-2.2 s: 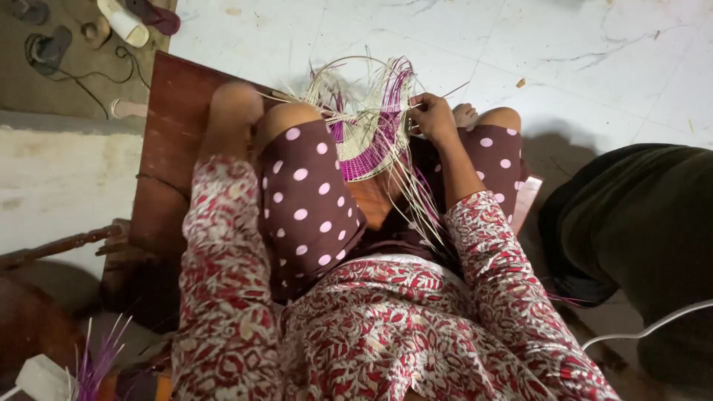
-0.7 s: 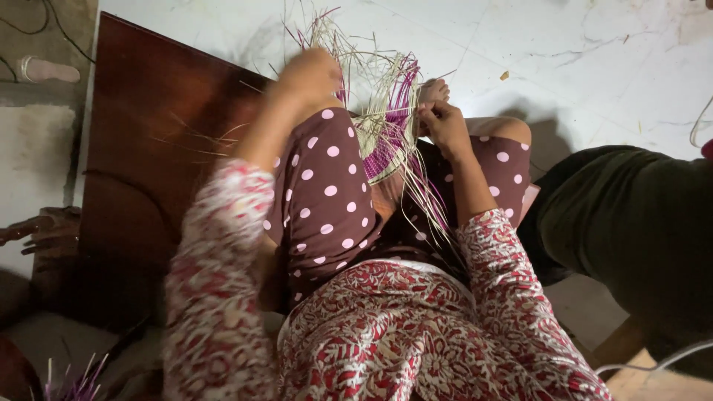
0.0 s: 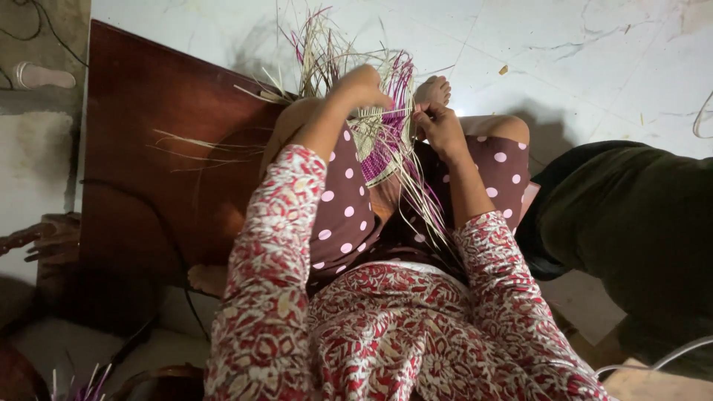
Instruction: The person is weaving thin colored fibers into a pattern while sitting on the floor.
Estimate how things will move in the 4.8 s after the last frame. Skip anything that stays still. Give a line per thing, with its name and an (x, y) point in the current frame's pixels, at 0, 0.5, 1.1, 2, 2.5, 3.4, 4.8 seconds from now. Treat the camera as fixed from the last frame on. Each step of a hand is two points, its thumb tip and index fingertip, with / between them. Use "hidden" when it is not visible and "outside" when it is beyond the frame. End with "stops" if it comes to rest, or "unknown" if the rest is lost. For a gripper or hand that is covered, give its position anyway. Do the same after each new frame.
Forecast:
purple and cream woven fiber piece: (379, 128) (381, 136) (377, 134) (371, 131) (374, 143) (374, 147) (365, 143)
left hand: (391, 108)/(376, 101) outside (366, 108)/(360, 111) (362, 108)/(359, 109) (354, 111)/(357, 107) (350, 117)/(352, 114) (353, 119)/(350, 120)
right hand: (415, 112)/(413, 116) (414, 115)/(411, 118) (410, 112)/(412, 105) (348, 92)/(350, 95) (368, 121)/(368, 117) (358, 123)/(365, 133) (361, 133)/(370, 130)

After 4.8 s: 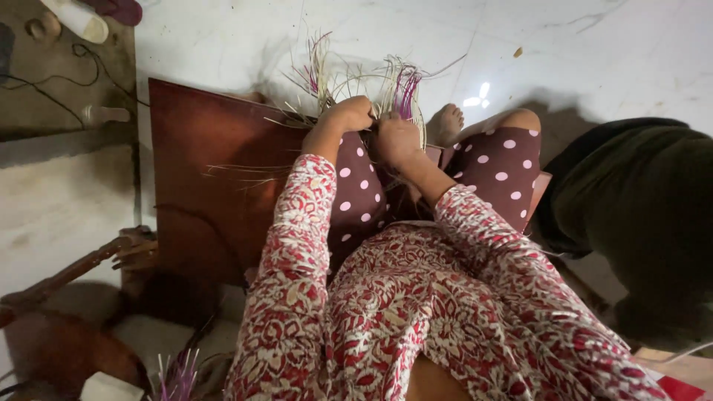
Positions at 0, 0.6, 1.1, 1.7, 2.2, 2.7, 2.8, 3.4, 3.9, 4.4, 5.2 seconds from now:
left hand: (368, 123)/(367, 123) (368, 121)/(368, 120) (370, 125)/(370, 117) (373, 124)/(372, 120) (373, 115)/(372, 112) (379, 115)/(376, 108) (368, 113)/(372, 109) (366, 112)/(365, 116) (363, 115)/(363, 117) (368, 121)/(371, 113) (363, 116)/(357, 113)
right hand: (377, 133)/(385, 130) (374, 95)/(378, 94) (366, 119)/(372, 121) (375, 121)/(379, 132) (377, 112)/(390, 115) (379, 118)/(387, 127) (363, 115)/(379, 122) (376, 126)/(383, 125) (376, 113)/(382, 120) (361, 130)/(370, 133) (379, 127)/(382, 127)

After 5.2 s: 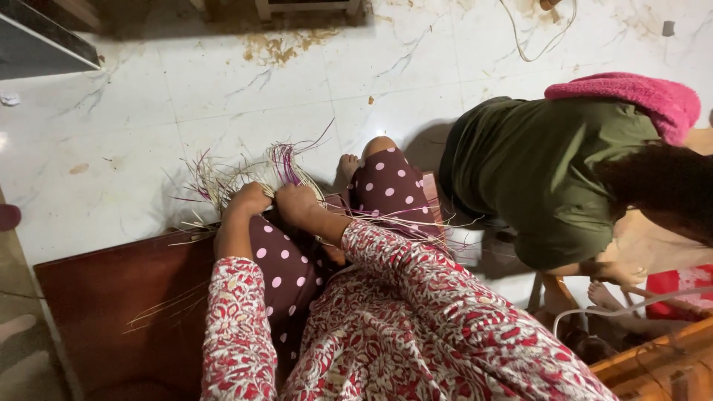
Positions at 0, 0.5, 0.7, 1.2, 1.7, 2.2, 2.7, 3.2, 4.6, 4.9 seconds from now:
left hand: (266, 203)/(262, 203) (267, 199)/(269, 204) (270, 198)/(270, 201) (271, 195)/(268, 199) (278, 196)/(277, 201) (275, 197)/(273, 202) (269, 206)/(274, 196) (284, 200)/(278, 200) stops
right hand: (284, 204)/(287, 203) (285, 199)/(286, 200) (284, 199)/(286, 199) (289, 201)/(293, 200) (297, 191)/(300, 191) (290, 202)/(295, 202) (270, 196)/(283, 206) (282, 181)/(294, 179) (285, 190)/(292, 192) (280, 210)/(295, 209)

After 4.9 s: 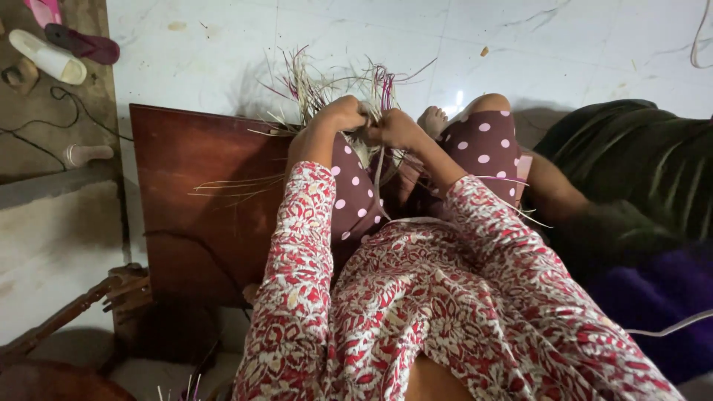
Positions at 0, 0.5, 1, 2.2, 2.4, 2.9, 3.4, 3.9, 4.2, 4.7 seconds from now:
right hand: (361, 136)/(375, 141) (370, 135)/(379, 133) (360, 108)/(371, 115) (377, 128)/(383, 135) (365, 103)/(368, 114) (367, 138)/(382, 143) (357, 132)/(373, 140) (382, 131)/(386, 134) (385, 122)/(387, 126) (374, 113)/(386, 113)

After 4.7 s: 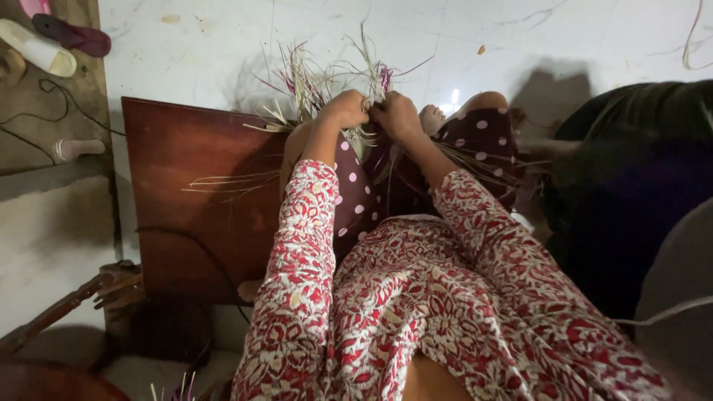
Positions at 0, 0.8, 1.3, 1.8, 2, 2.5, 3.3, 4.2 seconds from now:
right hand: (369, 110)/(382, 110) (380, 119)/(385, 128) (373, 111)/(382, 107) (369, 126)/(381, 132) (382, 123)/(384, 120) (371, 107)/(379, 108) (381, 127)/(386, 123) (380, 111)/(386, 108)

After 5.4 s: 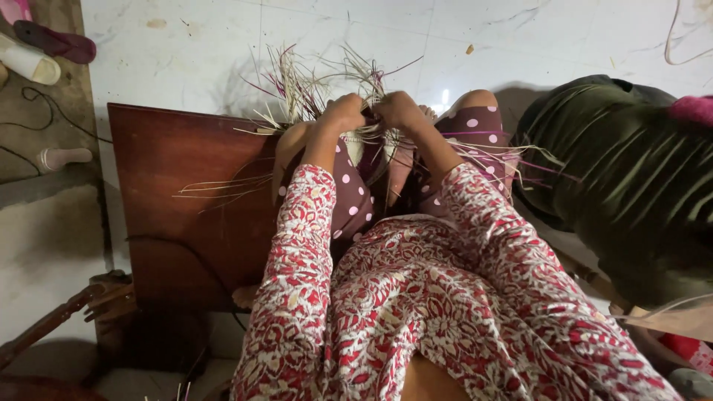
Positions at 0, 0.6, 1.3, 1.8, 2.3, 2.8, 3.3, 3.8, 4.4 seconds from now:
right hand: (369, 112)/(375, 118) (367, 136)/(378, 136) (381, 128)/(386, 126) (374, 110)/(380, 108) (361, 131)/(375, 132) (379, 113)/(384, 124) (377, 111)/(382, 100) (378, 128)/(384, 122) (375, 111)/(385, 109)

